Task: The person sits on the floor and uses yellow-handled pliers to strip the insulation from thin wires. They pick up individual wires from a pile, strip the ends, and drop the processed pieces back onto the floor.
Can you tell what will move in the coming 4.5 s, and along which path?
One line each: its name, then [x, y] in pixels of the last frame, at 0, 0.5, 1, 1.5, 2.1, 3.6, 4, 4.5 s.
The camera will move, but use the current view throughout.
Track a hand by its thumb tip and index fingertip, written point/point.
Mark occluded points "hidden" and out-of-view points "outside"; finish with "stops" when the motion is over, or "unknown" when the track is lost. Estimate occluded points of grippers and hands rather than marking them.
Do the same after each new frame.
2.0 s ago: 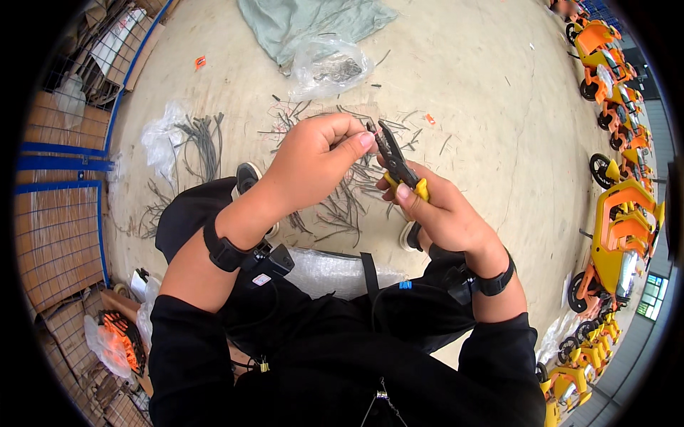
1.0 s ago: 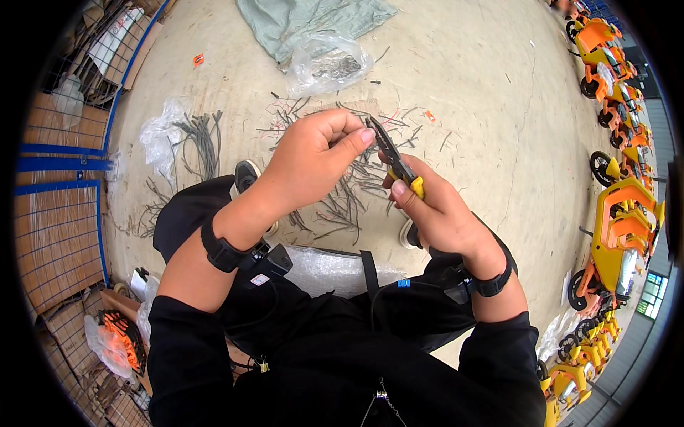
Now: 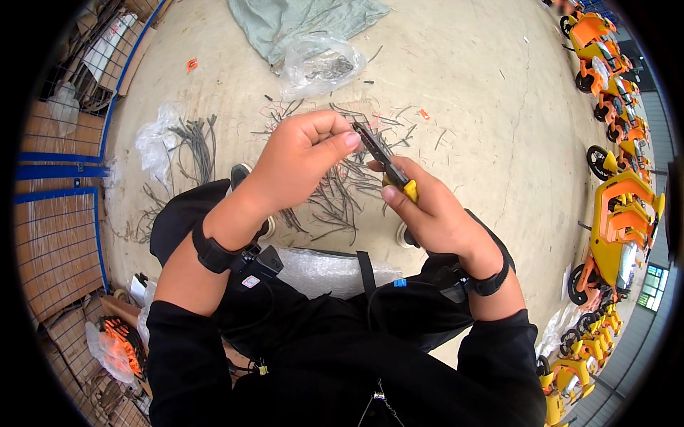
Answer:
yellow-handled wire stripper pliers: [391, 171] [413, 152] [483, 120] [391, 169] [390, 172] [532, 110] [393, 162] [385, 164]
thin wire with red insulation: [360, 132] [366, 122] [330, 116] [359, 132] [358, 136] [336, 117] [352, 116] [357, 127]
left hand: [355, 137]/[356, 146] [346, 132]/[355, 141] [322, 119]/[348, 109] [354, 140]/[375, 117] [351, 146]/[371, 120] [321, 125]/[331, 132] [339, 121]/[359, 102] [350, 130]/[362, 112]
right hand: [384, 192]/[381, 166] [405, 177]/[389, 155] [482, 122]/[466, 109] [388, 186]/[377, 168] [388, 190]/[379, 179] [514, 110]/[507, 101] [394, 178]/[382, 158] [385, 183]/[375, 163]

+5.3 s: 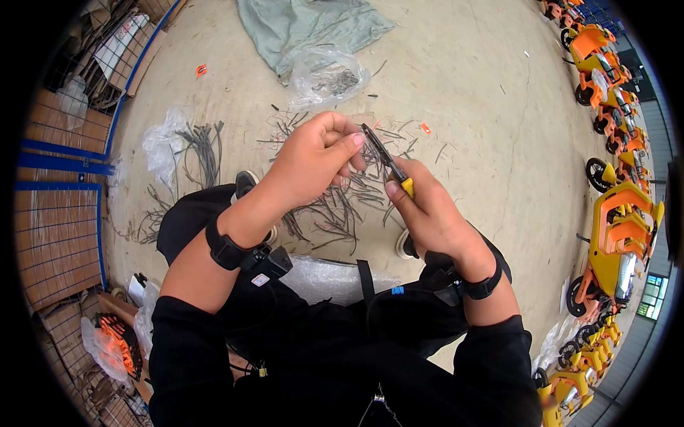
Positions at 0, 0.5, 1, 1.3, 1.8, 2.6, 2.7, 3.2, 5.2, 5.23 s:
yellow-handled wire stripper pliers: [393, 170] [402, 175] [454, 130] [478, 141] [403, 176] [400, 178] [401, 179] [410, 175] [388, 180] [388, 180]
thin wire with red insulation: [364, 136] [366, 138] [368, 124] [342, 110] [374, 135] [373, 139] [372, 141] [377, 136] [361, 143] [361, 143]
left hand: [360, 139]/[360, 138] [358, 141]/[363, 147] [344, 133]/[348, 140] [331, 123]/[335, 130] [366, 142]/[368, 146] [369, 144]/[367, 151] [369, 144]/[369, 149] [358, 140]/[368, 147] [354, 146]/[370, 129] [355, 146]/[371, 129]
right hand: [389, 188]/[391, 164] [392, 194]/[387, 172] [448, 142]/[439, 134] [475, 150]/[458, 136] [400, 191]/[384, 183] [394, 195]/[388, 173] [394, 196]/[388, 174] [404, 191]/[383, 178] [385, 195]/[379, 179] [386, 195]/[379, 179]

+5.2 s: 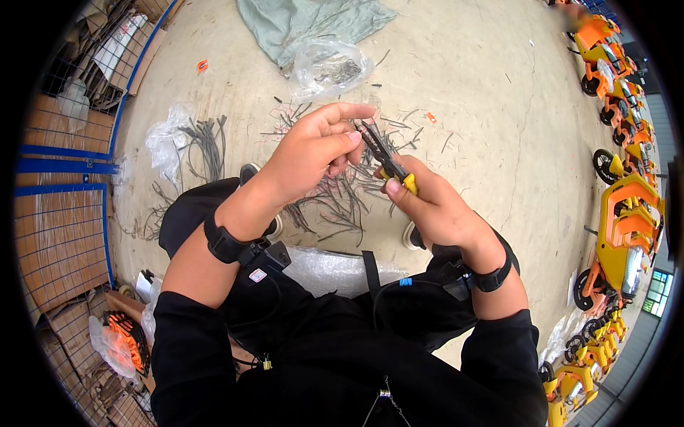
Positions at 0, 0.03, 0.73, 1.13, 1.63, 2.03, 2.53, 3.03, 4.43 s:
yellow-handled wire stripper pliers: [391, 169] [391, 169] [400, 163] [407, 166] [463, 124] [474, 121] [439, 144] [402, 163] [405, 162]
thin wire with red insulation: [362, 131] [362, 131] [367, 128] [368, 128] [399, 104] [401, 110] [352, 115] [369, 126] [374, 127]
left hand: [355, 134]/[372, 117] [356, 134]/[372, 117] [362, 132]/[364, 129] [359, 131]/[363, 137] [355, 129]/[362, 138] [355, 133]/[358, 143] [342, 113]/[363, 100] [364, 128]/[376, 108] [369, 130]/[367, 136]
right hand: [389, 184]/[382, 168] [389, 184]/[382, 168] [395, 180]/[395, 153] [399, 190]/[390, 166] [446, 143]/[435, 124] [462, 133]/[458, 114] [436, 156]/[424, 148] [402, 181]/[394, 158] [401, 181]/[399, 156]

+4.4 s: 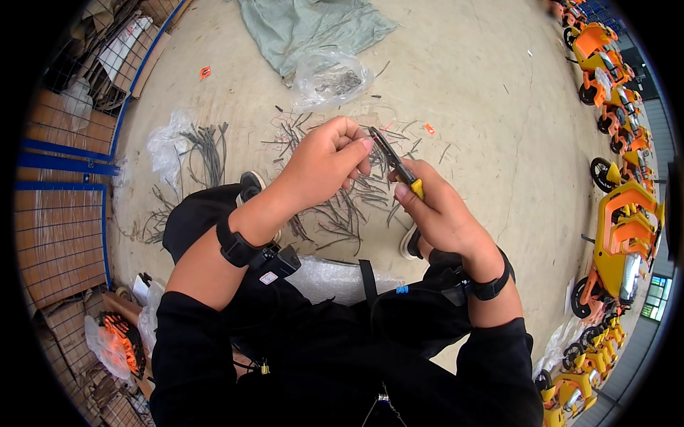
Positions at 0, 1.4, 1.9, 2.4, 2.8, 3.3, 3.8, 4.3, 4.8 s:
yellow-handled wire stripper pliers: [403, 172] [549, 132] [438, 139] [451, 138] [428, 142] [441, 141] [445, 145] [416, 174] [406, 169]
thin wire with red insulation: [373, 138] [356, 152] [394, 182] [401, 165] [394, 173] [397, 164] [402, 166] [378, 116] [382, 115]
left hand: [368, 141]/[366, 147] [349, 150]/[353, 161] [384, 187]/[384, 194] [379, 198]/[372, 203] [380, 200]/[373, 204] [393, 188]/[396, 169] [395, 170]/[393, 175] [363, 121]/[364, 127] [371, 124]/[374, 133]
right hand: [398, 191]/[397, 166] [542, 126]/[535, 118] [424, 141]/[413, 129] [432, 139]/[425, 127] [403, 151]/[402, 137] [408, 156]/[410, 133] [413, 156]/[414, 132] [407, 183]/[391, 167] [392, 178]/[383, 163]

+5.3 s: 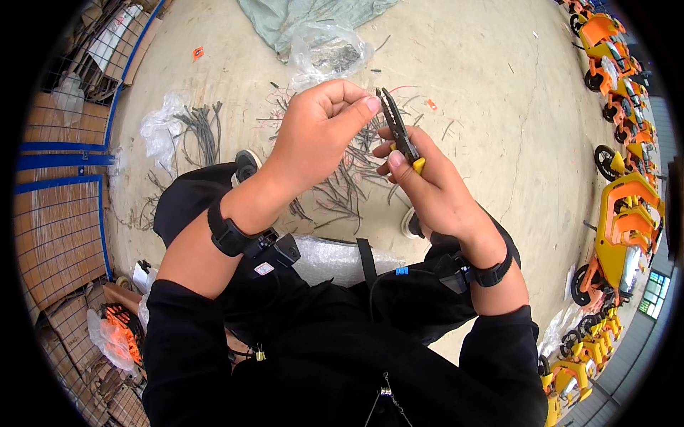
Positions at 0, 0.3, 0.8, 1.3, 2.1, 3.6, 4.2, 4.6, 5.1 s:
yellow-handled wire stripper pliers: [405, 146] [405, 147] [409, 145] [418, 135] [412, 142] [410, 143] [418, 134] [421, 125] [435, 136]
right hand: [391, 155]/[384, 139] [391, 156]/[385, 139] [394, 156]/[394, 141] [403, 145]/[400, 133] [399, 153]/[387, 137] [398, 155]/[388, 145] [407, 145]/[400, 137] [412, 136]/[400, 135] [433, 144]/[412, 134]

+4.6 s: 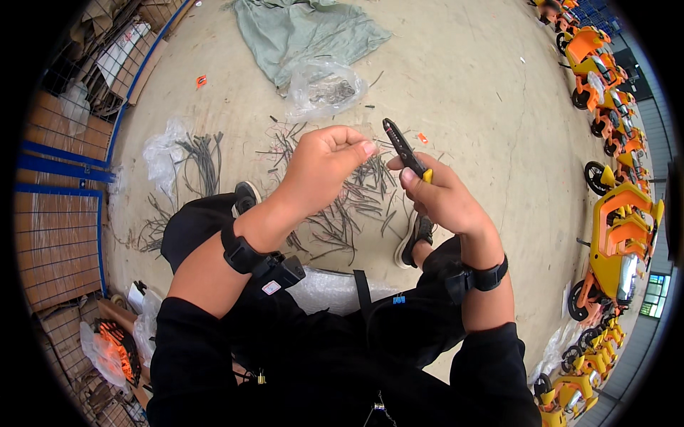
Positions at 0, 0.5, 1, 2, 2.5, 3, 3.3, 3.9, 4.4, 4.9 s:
yellow-handled wire stripper pliers: [410, 162] [423, 172] [411, 174] [412, 174] [413, 170] [482, 136] [409, 166] [386, 179] [395, 182] [396, 180]
thin wire with red insulation: [382, 143] [374, 132] [386, 147] [383, 143] [384, 143] [373, 145] [372, 116] [276, 75] [255, 84] [282, 88]
left hand: [372, 144]/[373, 151] [361, 143]/[364, 147] [370, 156]/[374, 157] [370, 150]/[372, 154] [372, 151]/[372, 155] [362, 150]/[363, 154] [362, 121]/[376, 130] [261, 58]/[281, 57] [220, 53]/[230, 53] [257, 69]/[265, 71]
right hand: [403, 173]/[392, 172] [421, 180]/[403, 171] [406, 183]/[388, 174] [405, 184]/[388, 178] [404, 181]/[390, 178] [473, 131]/[463, 127] [388, 175]/[386, 157] [368, 193]/[364, 186] [377, 192]/[375, 194] [379, 190]/[376, 192]

